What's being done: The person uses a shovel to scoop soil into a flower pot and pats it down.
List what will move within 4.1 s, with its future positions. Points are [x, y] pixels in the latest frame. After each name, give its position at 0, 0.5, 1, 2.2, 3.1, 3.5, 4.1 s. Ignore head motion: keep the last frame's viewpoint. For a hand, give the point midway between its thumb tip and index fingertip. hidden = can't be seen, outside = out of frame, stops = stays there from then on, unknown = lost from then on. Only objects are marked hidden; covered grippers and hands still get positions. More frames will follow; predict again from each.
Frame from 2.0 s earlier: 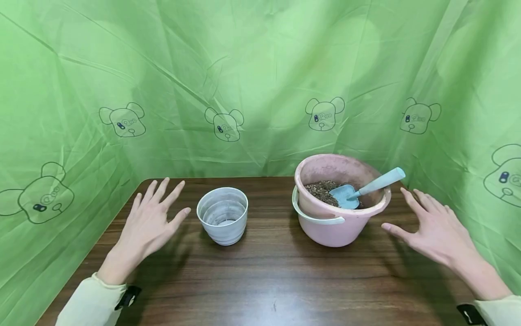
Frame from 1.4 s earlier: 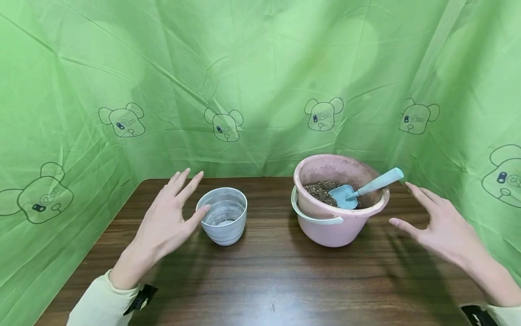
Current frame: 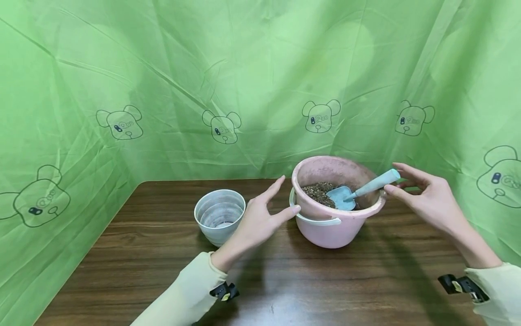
light blue garden shovel: [359, 192] [358, 192] [356, 188] [353, 186] [353, 185] [348, 187] [348, 186]
left hand: [291, 190] [302, 185] stops
right hand: [391, 176] [384, 173] [374, 167] [367, 165] [370, 168] [365, 168] [364, 168]

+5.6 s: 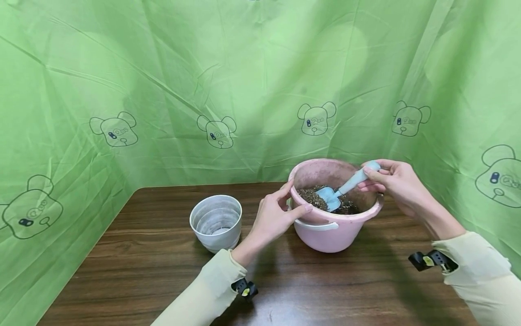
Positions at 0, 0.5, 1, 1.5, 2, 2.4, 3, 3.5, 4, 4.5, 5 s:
light blue garden shovel: [344, 188] [344, 189] [348, 185] [344, 189] [344, 188] [349, 184] [356, 176] [353, 170] [333, 167] [310, 167] [287, 170]
left hand: [302, 192] [301, 191] [301, 191] [301, 192] [301, 192] [301, 191] [297, 187] [287, 184] [266, 183] [239, 185] [212, 194]
right hand: [363, 170] [361, 171] [372, 169] [361, 172] [364, 172] [374, 169] [386, 163] [383, 156] [361, 153] [337, 151] [313, 152]

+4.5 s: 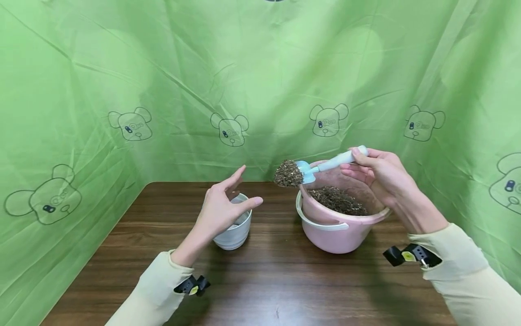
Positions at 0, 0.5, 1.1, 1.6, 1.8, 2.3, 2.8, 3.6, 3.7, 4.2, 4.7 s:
light blue garden shovel: [322, 167] [300, 169] [279, 174] [268, 181] [265, 184] [259, 188] [254, 191] [253, 193] [252, 193] [247, 192] [244, 191]
left hand: [252, 182] [225, 190] [207, 202] [207, 210] [207, 210] [210, 213] stops
right hand: [350, 152] [327, 152] [302, 158] [290, 164] [286, 168] [279, 172] [273, 173] [265, 175] [263, 176] [253, 176] [245, 180]

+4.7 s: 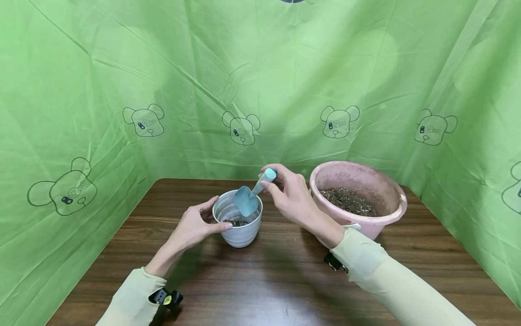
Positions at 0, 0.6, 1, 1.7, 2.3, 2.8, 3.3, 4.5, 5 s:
light blue garden shovel: [257, 189] [266, 184] [304, 170] [371, 168] [384, 171] [391, 173] [387, 177] [372, 192] [368, 194]
left hand: [222, 211] [221, 210] [227, 194] [289, 191] [313, 195] [321, 195] stops
right hand: [259, 178] [281, 165] [331, 151] [402, 151] [408, 155] [409, 155] [397, 161] [382, 172] [381, 171]

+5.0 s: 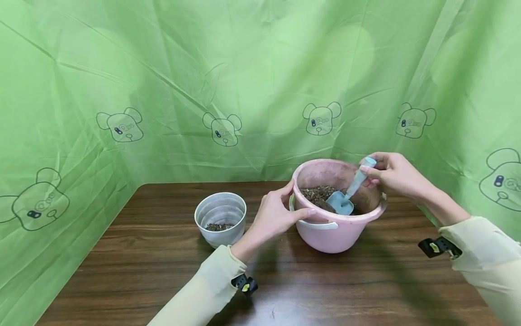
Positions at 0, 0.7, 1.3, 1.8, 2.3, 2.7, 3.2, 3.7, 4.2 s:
right hand: [362, 168] [361, 168] [361, 170] [361, 171] [362, 173] [363, 173] [362, 174] [366, 174] [378, 172]

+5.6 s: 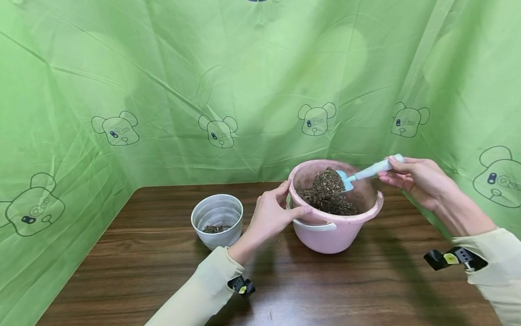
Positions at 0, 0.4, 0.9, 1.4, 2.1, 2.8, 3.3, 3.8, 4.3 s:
light blue garden shovel: [360, 175] [360, 174] [357, 168] [338, 163] [304, 162] [275, 169] [256, 179] [251, 185] [247, 190]
left hand: [301, 192] [301, 191] [295, 190] [277, 186] [240, 183] [210, 193] [200, 206] [197, 214] [198, 216]
right hand: [389, 162] [389, 161] [387, 155] [368, 150] [332, 147] [300, 153] [280, 161] [272, 167] [267, 172]

